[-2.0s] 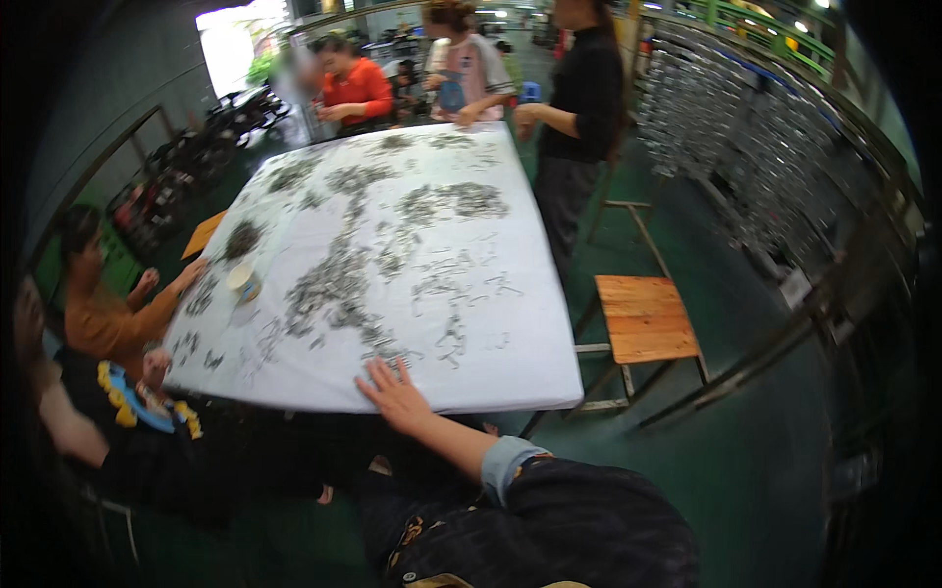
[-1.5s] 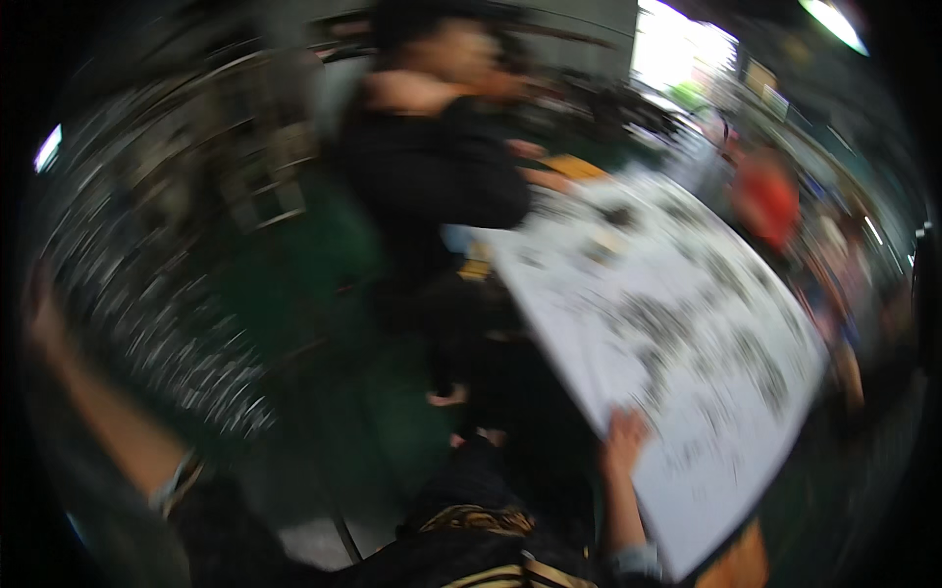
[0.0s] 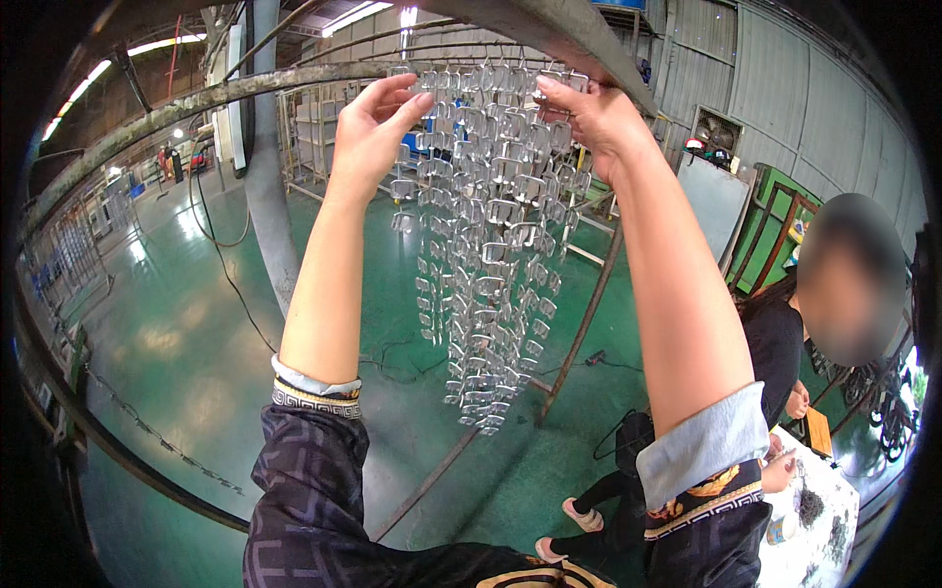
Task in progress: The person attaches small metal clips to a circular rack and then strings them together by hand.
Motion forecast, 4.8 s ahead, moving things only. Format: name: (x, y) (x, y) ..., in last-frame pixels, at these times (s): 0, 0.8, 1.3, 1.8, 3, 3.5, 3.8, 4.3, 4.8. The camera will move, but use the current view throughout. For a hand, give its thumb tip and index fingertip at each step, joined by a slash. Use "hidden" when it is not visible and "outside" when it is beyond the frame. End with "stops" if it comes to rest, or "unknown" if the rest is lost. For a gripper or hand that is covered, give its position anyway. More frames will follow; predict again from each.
string of silver metal clips: (542, 235) (536, 228) (518, 224) (521, 226) (515, 222) (512, 223) (507, 226) stops
left hand: (429, 97)/(416, 80) (364, 164)/(361, 158) (363, 192)/(363, 190) (516, 70)/(511, 46) (514, 25)/(515, 20) (514, 15)/(513, 8) (506, 22)/(506, 14) (485, 27)/(484, 17) (468, 19)/(470, 7)
right hand: (534, 81)/(554, 62) (553, 59)/(547, 52) (546, 49)/(541, 43) (551, 57)/(544, 56) (535, 60)/(529, 53) (535, 60)/(529, 63) (539, 65)/(534, 69) (531, 62)/(531, 60) (538, 68)/(528, 71)

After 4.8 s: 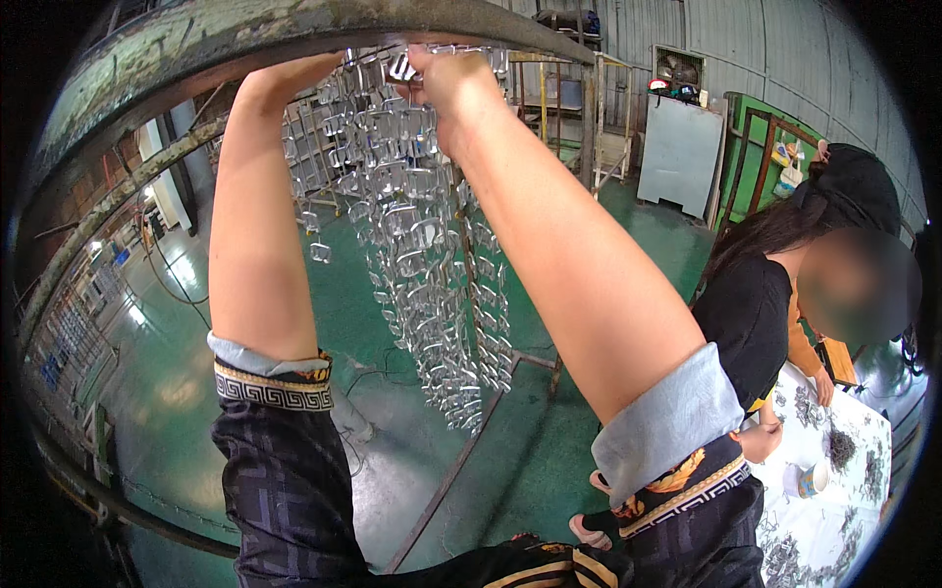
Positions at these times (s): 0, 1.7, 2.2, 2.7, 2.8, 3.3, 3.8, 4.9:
left hand: (333, 24)/(332, 11) (788, 483)/(801, 482) outside (714, 585)/(724, 577) outside/(722, 581) outside unknown

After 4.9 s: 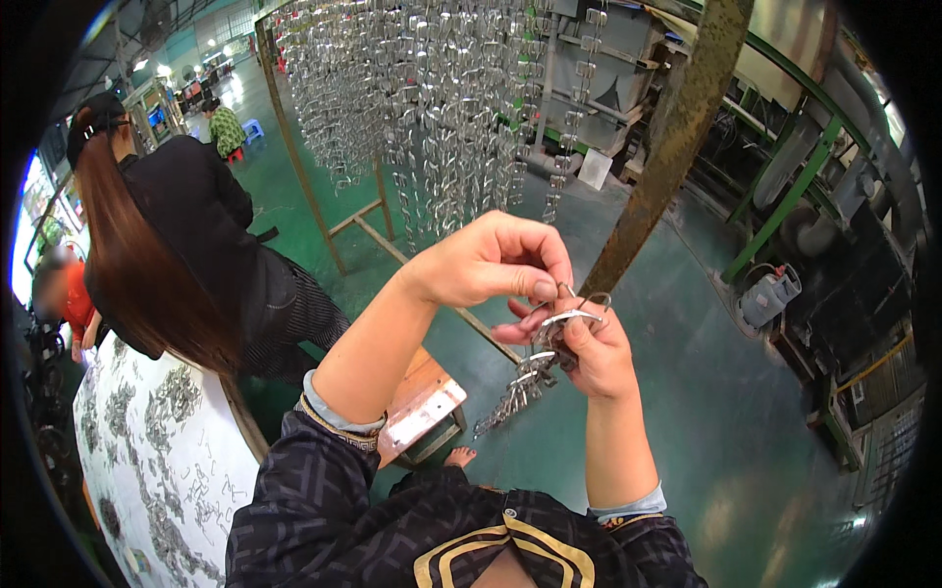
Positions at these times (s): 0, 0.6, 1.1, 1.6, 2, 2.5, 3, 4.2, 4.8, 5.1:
string of silver metal clips: (533, 367) (501, 227) (519, 151) (555, 146) (566, 133) (574, 123) (565, 113) (524, 85) (524, 85) hidden
string of silver metal clips: (530, 379) (541, 324) (539, 322) (536, 328) (541, 317) (535, 321) (534, 318) (517, 314) (539, 225) (541, 160)
left hand: (548, 293)/(550, 288) (512, 128)/(507, 136) (550, 32)/(547, 38) (572, 17)/(569, 21) (607, 1)/(597, 5) outside outside (533, 271)/(539, 270) (556, 150)/(549, 147) (565, 53)/(565, 50)
right hand: (580, 316)/(532, 322) (552, 271)/(530, 267) (542, 290)/(524, 282) (544, 299)/(529, 287) (543, 298)/(528, 292) (537, 301)/(525, 291) (531, 297)/(518, 288) (538, 292)/(491, 310) (531, 269)/(557, 210) (553, 379)/(556, 331)

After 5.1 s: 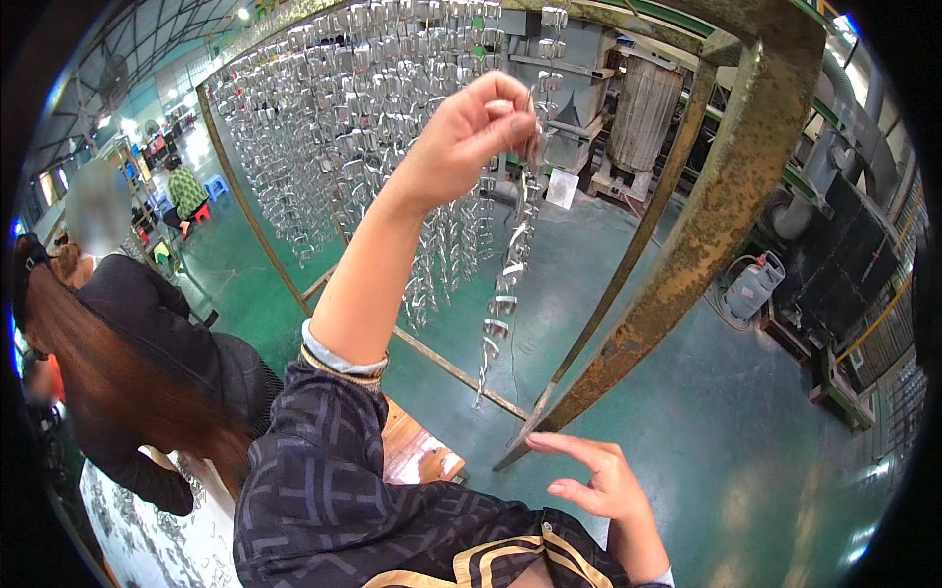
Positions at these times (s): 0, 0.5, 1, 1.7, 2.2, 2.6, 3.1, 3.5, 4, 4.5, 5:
string of silver metal clips: (512, 265) (509, 196) (535, 166) hidden hidden hidden hidden hidden hidden hidden hidden
left hand: (529, 122)/(528, 115) (540, 42)/(533, 38) outside (556, 46)/(524, 37) (437, 513)/(424, 511) outside outside outside outside outside outside
right hand: (548, 480)/(546, 431) (627, 515)/(625, 514) (609, 566)/(601, 571) (591, 511)/(587, 518) (516, 501)/(521, 502) (472, 526)/(478, 520) outside outside outside unknown

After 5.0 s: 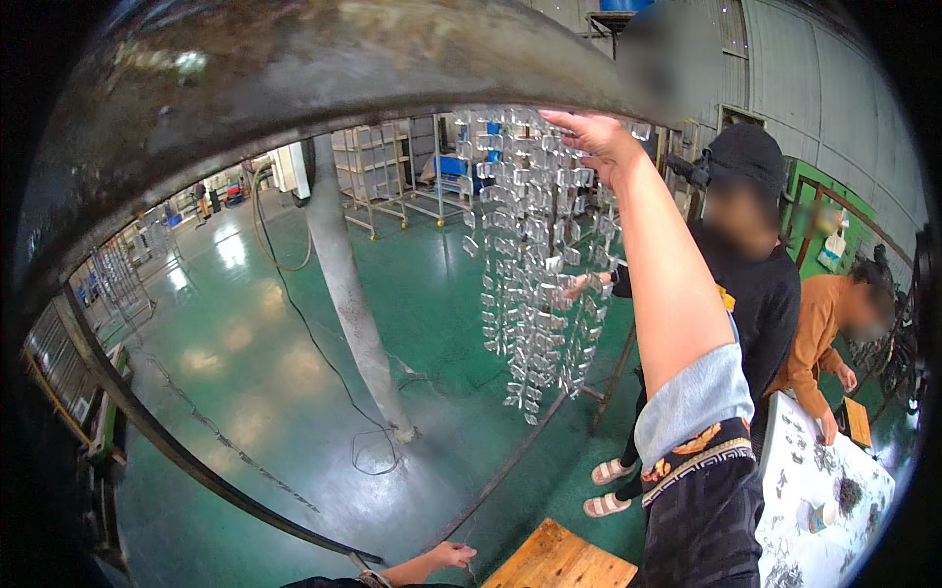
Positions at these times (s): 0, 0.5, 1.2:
left hand: (476, 550)/(469, 553) (461, 547)/(457, 551) (453, 552)/(451, 557)
right hand: (539, 117)/(554, 119) (527, 107)/(526, 99) (540, 124)/(538, 126)

